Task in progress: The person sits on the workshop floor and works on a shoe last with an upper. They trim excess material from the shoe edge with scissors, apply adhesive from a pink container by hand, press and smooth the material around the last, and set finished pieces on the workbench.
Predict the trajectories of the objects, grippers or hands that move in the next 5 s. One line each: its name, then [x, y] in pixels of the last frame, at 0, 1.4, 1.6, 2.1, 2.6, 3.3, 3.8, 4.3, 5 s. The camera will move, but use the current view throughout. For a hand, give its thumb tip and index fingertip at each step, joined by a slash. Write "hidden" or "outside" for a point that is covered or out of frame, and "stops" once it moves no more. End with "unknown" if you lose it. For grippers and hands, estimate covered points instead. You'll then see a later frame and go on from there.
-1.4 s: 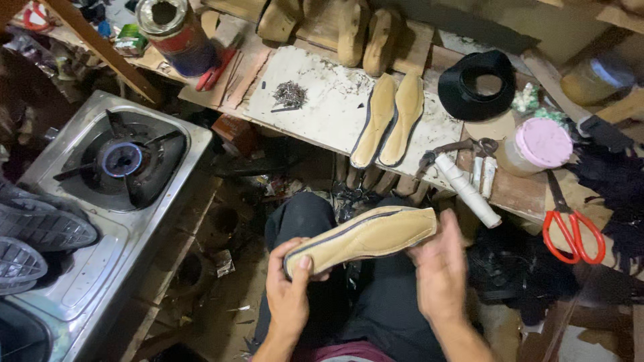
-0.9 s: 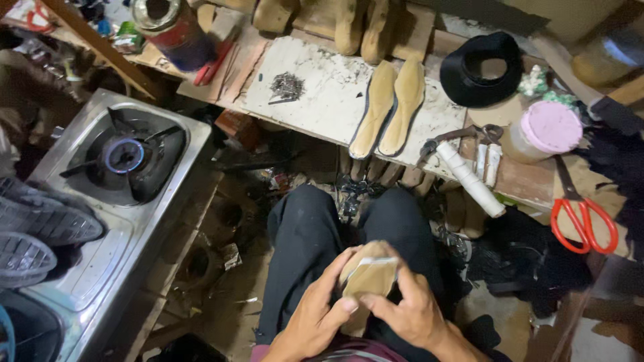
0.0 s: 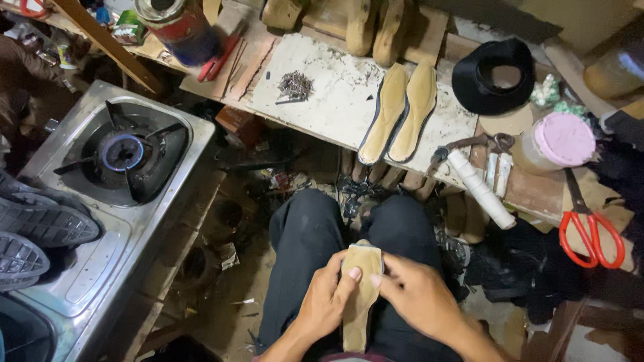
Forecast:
wooden shoe last with tan insole: [359, 294] [342, 261] [354, 269] [373, 285] stops
hammer with white wrapped handle: [475, 183] [475, 183] [475, 183] [475, 183] [475, 183] [475, 183] [475, 183] [466, 192] [419, 282]
left hand: [356, 270]/[359, 253] [335, 247]/[339, 236] [352, 246]/[354, 237] [385, 250]/[381, 238] [385, 252]/[383, 243] [379, 254]/[379, 248] stops
right hand: [375, 276]/[379, 246] [296, 96]/[301, 101] [340, 147]/[342, 152] [392, 241]/[392, 246] [386, 247]/[389, 252] [380, 252]/[387, 254] [406, 219]/[416, 217] [466, 214]/[477, 191] [424, 295]/[422, 276]

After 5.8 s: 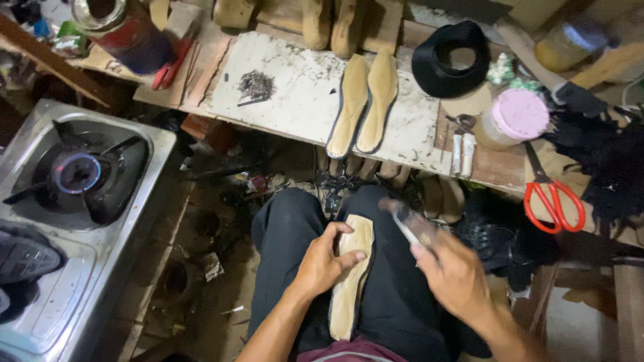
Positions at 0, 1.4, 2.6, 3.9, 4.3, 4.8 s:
wooden shoe last with tan insole: [350, 279] [313, 296] [318, 321] [361, 317] [322, 294] [253, 265]
hammer with white wrapped handle: [415, 235] [437, 168] stops
scissors with red handles: [546, 191] [560, 201] [367, 315] [409, 266] [444, 252] [380, 308]
left hand: [363, 256]/[347, 231] [290, 253]/[300, 240] [291, 283]/[308, 266] [350, 284]/[359, 258] [349, 273]/[367, 253] [313, 281]/[307, 257]
right hand: [417, 250]/[417, 232] [553, 213]/[567, 199] [368, 328]/[367, 301] [381, 292]/[387, 270] [403, 265]/[388, 257] [365, 318]/[376, 297]

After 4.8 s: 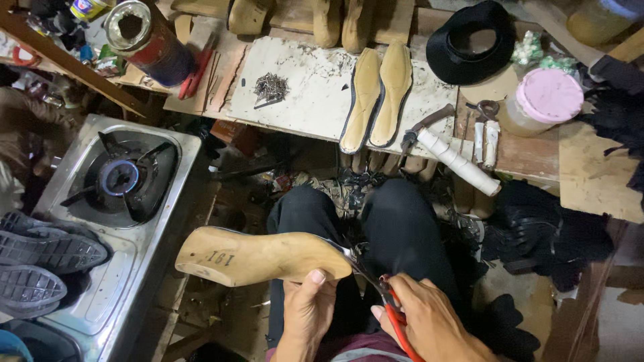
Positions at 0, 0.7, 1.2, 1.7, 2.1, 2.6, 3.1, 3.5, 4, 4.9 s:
wooden shoe last with tan insole: [264, 257] [262, 277] [257, 270] [257, 273] [255, 274] [259, 264] [325, 263] [369, 280] [317, 309] [338, 320]
scissors with red handles: [386, 300] [387, 311] [391, 303] [379, 307] [391, 306] [381, 307] [424, 258] [466, 253] [405, 290] [401, 302]
left hand: [321, 273]/[316, 250] [328, 300]/[331, 273] [315, 293]/[316, 267] [316, 292]/[317, 264] [313, 293]/[311, 263] [305, 283]/[304, 257] [351, 321]/[352, 290] [313, 281]/[299, 251] [303, 274]/[305, 257] [342, 299]/[341, 286]
right hand: [375, 311]/[387, 289] [391, 322]/[394, 299] [385, 314]/[403, 304] [376, 319]/[382, 292] [382, 314]/[405, 311] [373, 316]/[383, 298] [407, 269]/[396, 259] [450, 255]/[436, 249] [387, 308]/[395, 289] [393, 311]/[402, 299]

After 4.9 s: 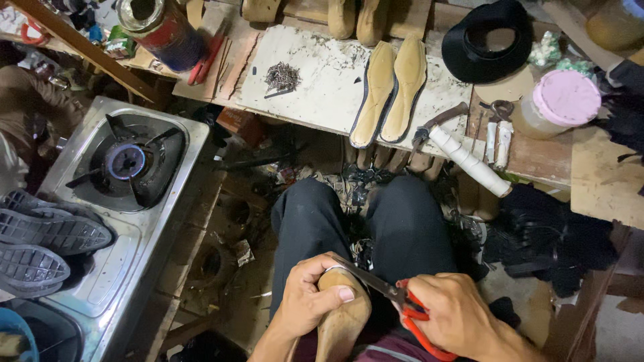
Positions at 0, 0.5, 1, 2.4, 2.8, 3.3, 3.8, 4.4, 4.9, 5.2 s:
wooden shoe last with tan insole: [341, 314] [332, 301] [396, 295] outside outside stops
wooden shoe last: [341, 18] [341, 18] [341, 18] [341, 18] [343, 1] [325, 41] [363, 246] [369, 239] [343, 236] [348, 242]
tan insole with dark edging: [373, 95] [373, 95] [373, 95] [373, 95] [373, 95] [373, 95] [373, 95] [445, 155] [408, 236] [370, 239]
scissors with red handles: [402, 300] [546, 204] [594, 182] [600, 186] stops
left hand: [350, 292]/[349, 279] [340, 276]/[340, 259] [372, 318]/[381, 283] outside outside [307, 29]/[303, 13] [330, 251]/[329, 231] [324, 268]/[334, 227] [317, 256]/[308, 216] [308, 258]/[299, 220]
right hand: [400, 307]/[410, 295] [551, 214]/[573, 223] [600, 188]/[626, 189] unknown

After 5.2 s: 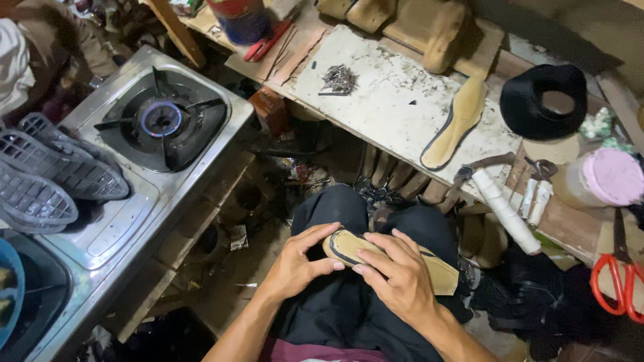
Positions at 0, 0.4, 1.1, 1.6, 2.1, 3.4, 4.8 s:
wooden shoe last: [362, 257] [358, 254] [371, 260] [383, 260] [386, 262] [381, 234] [384, 252]
tan insole with dark edging: [390, 261] [390, 259] [390, 267] [369, 283] [369, 285] [391, 259] [396, 249]
left hand: [341, 268]/[339, 227] [337, 265]/[336, 223] [355, 252]/[349, 235] [339, 270]/[337, 248] [338, 270]/[336, 247] [346, 231]/[339, 218] [342, 232]/[340, 218]
right hand: [360, 272]/[361, 251] [355, 267]/[355, 248] [373, 277]/[378, 255] [450, 290]/[453, 264] [453, 296]/[455, 272] [336, 74]/[340, 68] [330, 229]/[337, 228]

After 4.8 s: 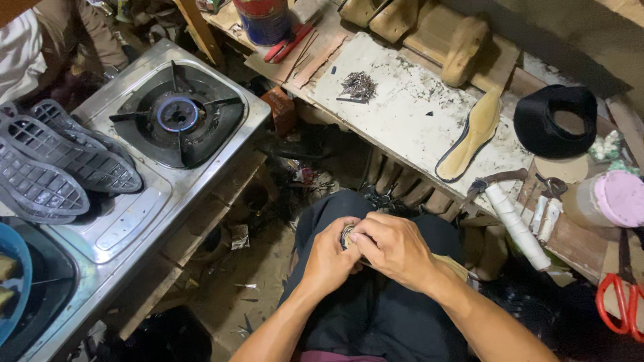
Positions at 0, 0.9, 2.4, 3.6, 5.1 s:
wooden shoe last: [402, 261] [401, 271] [401, 265] [437, 290] [396, 308]
tan insole with dark edging: [408, 258] [408, 270] [412, 262] [449, 308] [397, 311]
hammer with white wrapped handle: [512, 220] [512, 220] [424, 310] outside hidden
left hand: [363, 239]/[360, 225] [361, 248]/[361, 224] [362, 248]/[361, 225] [398, 324]/[391, 292] [398, 283]/[401, 267]
right hand: [356, 237]/[362, 235] [355, 243]/[355, 234] [402, 311]/[403, 290] [472, 318]/[487, 288] [406, 308]/[414, 276]

